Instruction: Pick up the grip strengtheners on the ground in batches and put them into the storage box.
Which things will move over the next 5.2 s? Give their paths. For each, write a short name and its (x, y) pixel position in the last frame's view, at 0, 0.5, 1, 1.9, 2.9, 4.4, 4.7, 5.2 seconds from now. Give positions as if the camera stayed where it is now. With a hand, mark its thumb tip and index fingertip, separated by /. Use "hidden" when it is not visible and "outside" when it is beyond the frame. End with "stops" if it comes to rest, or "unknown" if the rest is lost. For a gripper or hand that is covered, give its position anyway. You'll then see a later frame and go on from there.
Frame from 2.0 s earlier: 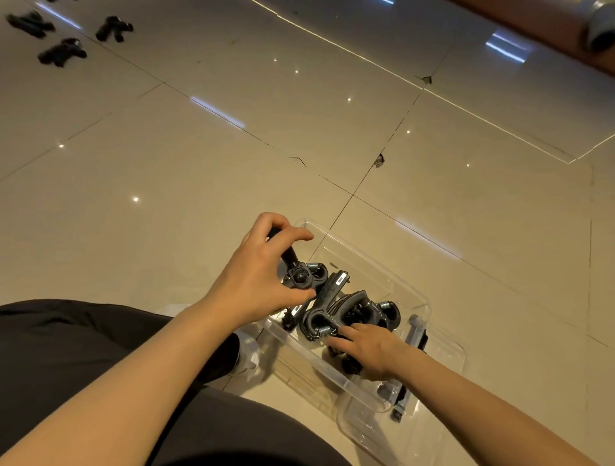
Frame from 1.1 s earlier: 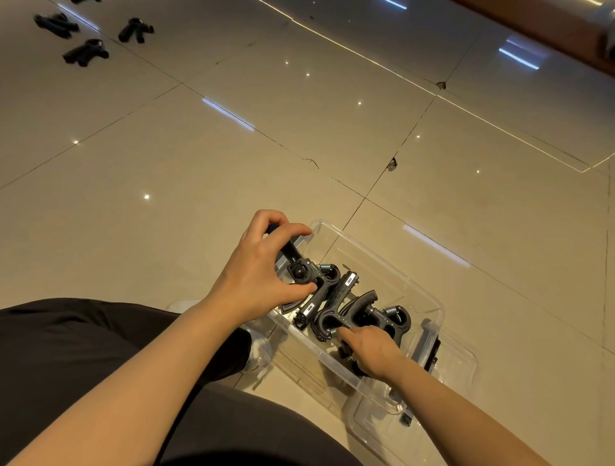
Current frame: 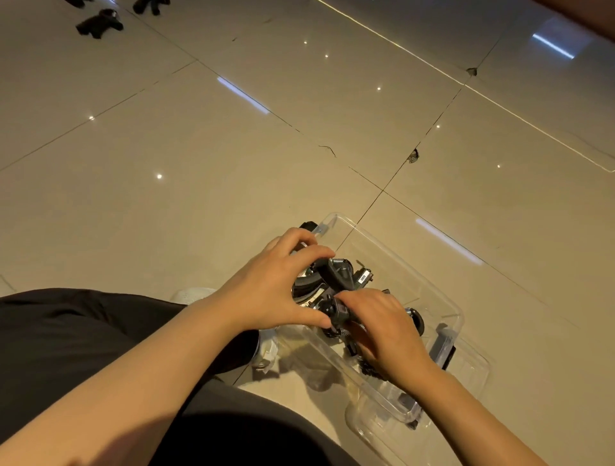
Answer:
black grip strengthener: (332, 283) (320, 274) (314, 277) (312, 267) (249, 248) hidden hidden hidden
left hand: (334, 323)/(340, 247) (311, 288)/(309, 231) (306, 317)/(301, 259) (310, 293)/(304, 253) (172, 96)/(185, 93) outside outside (106, 19)/(96, 5)
right hand: (339, 321)/(332, 301) (355, 301)/(332, 289) (336, 295)/(321, 283) (310, 310)/(316, 288) (285, 191)/(286, 181) outside outside outside

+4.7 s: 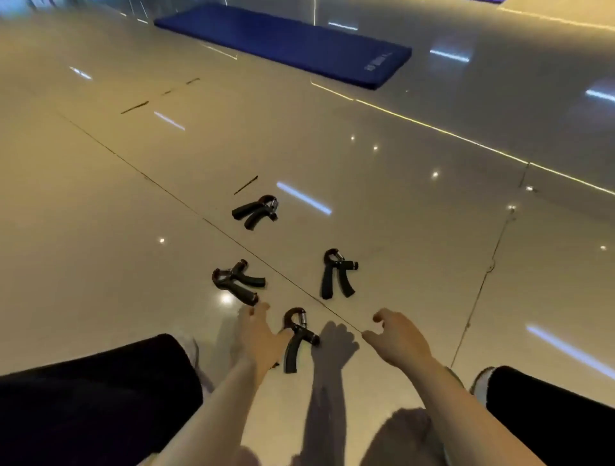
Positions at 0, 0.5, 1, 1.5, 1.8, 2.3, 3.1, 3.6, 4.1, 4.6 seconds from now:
black grip strengthener: (297, 336) (296, 334) (295, 338) (296, 329) (308, 356) (321, 368) (323, 376) outside hidden hidden
black grip strengthener: (337, 272) (336, 271) (338, 274) (343, 291) (368, 335) (371, 346) (361, 349) outside hidden hidden
left hand: (290, 324)/(267, 299) (306, 350)/(281, 313) (296, 355)/(274, 322) (301, 347)/(292, 324) (310, 375)/(311, 350) (342, 375)/(334, 350) (342, 378)/(338, 345) outside unknown
right hand: (362, 326)/(373, 314) (331, 289)/(344, 280) (318, 292)/(337, 279) (333, 302)/(349, 287) (361, 337)/(373, 327) (362, 335)/(369, 329) (349, 348)/(356, 327) outside unknown

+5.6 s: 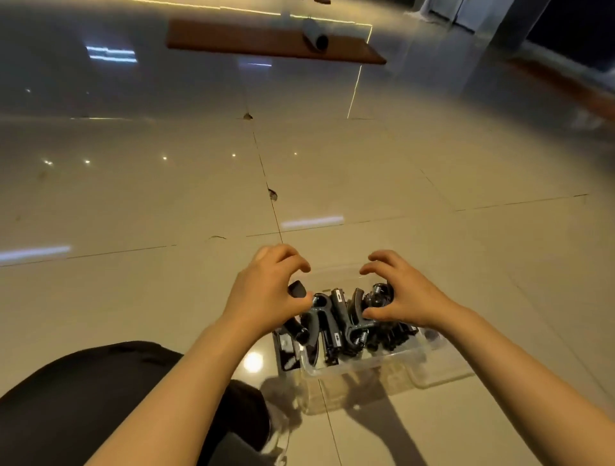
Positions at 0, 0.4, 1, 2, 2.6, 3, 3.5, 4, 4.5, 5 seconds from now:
black grip strengthener: (296, 309) (279, 296) (304, 312) (310, 297) (323, 282) (322, 318) (318, 324) (316, 322) (308, 327) hidden
black grip strengthener: (380, 303) (371, 301) (355, 313) (351, 317) (365, 322) hidden hidden hidden hidden hidden
left hand: (314, 289)/(311, 266) (290, 283)/(286, 264) (309, 307)/(303, 289) (316, 288)/(302, 268) (312, 283)/(299, 262) (318, 312)/(292, 283) (316, 339)/(311, 305) (303, 358)/(310, 335) (251, 277)/(248, 253) outside
right hand: (362, 312)/(358, 272) (354, 293)/(362, 269) (336, 286)/(348, 281) (338, 307)/(333, 283) (331, 263)/(332, 256) (319, 296)/(309, 292) (323, 339)/(317, 318) (317, 340)/(310, 319) (301, 287)/(294, 281) outside

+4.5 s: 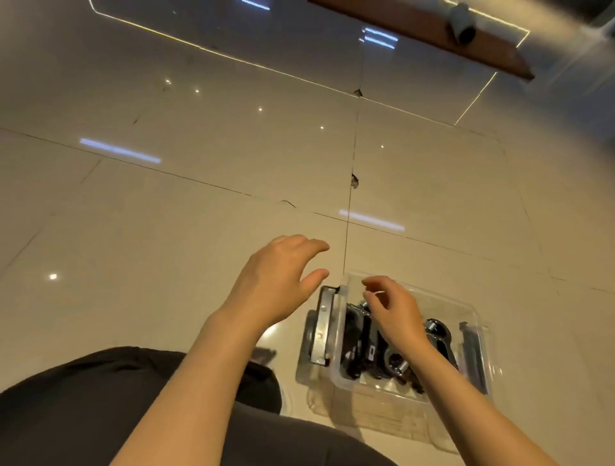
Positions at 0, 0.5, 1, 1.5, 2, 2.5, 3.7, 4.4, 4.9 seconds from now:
left hand: (329, 263)/(333, 236) outside outside outside outside outside outside outside outside
right hand: (364, 291)/(359, 281) (52, 156)/(46, 152) outside outside outside outside outside outside outside

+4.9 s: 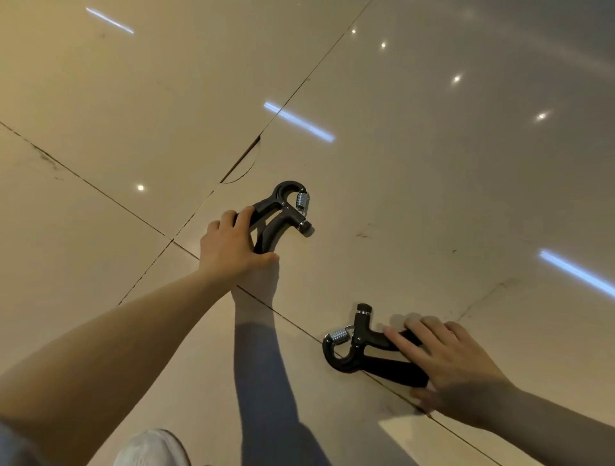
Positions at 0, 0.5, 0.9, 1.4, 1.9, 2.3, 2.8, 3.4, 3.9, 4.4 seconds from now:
black grip strengthener: (370, 348) (414, 353) (483, 421) (479, 418) outside hidden hidden hidden hidden hidden
black grip strengthener: (278, 215) (301, 280) (322, 367) (301, 365) outside hidden hidden hidden hidden hidden
left hand: (276, 251)/(252, 205) (322, 313)/(315, 247) (357, 410)/(360, 335) (332, 415)/(345, 372) outside unknown
right hand: (410, 403)/(391, 334) (435, 415)/(423, 333) (460, 462)/(455, 387) (463, 445)/(449, 408) outside unknown

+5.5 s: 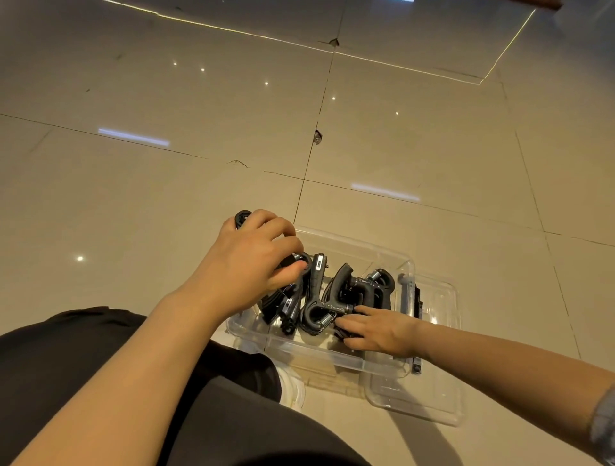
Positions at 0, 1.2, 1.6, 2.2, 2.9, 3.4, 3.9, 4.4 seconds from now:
black grip strengthener: (274, 258) (273, 299) (312, 298) (259, 287) (264, 271) (261, 271) (275, 309) (296, 361)
left hand: (304, 262)/(296, 255) (302, 268)/(280, 245) (328, 313)/(307, 253) (251, 305)/(248, 261) (254, 324)/(261, 278) (247, 329)/(257, 287) (299, 294)/(305, 253) (422, 427)/(422, 375)
right hand: (378, 336)/(339, 333) (308, 315)/(310, 289) (343, 263)/(342, 255) (274, 270)/(282, 246) (292, 303)/(291, 282) (274, 307)/(277, 291) (292, 304)/(298, 288) (428, 393)/(421, 390)

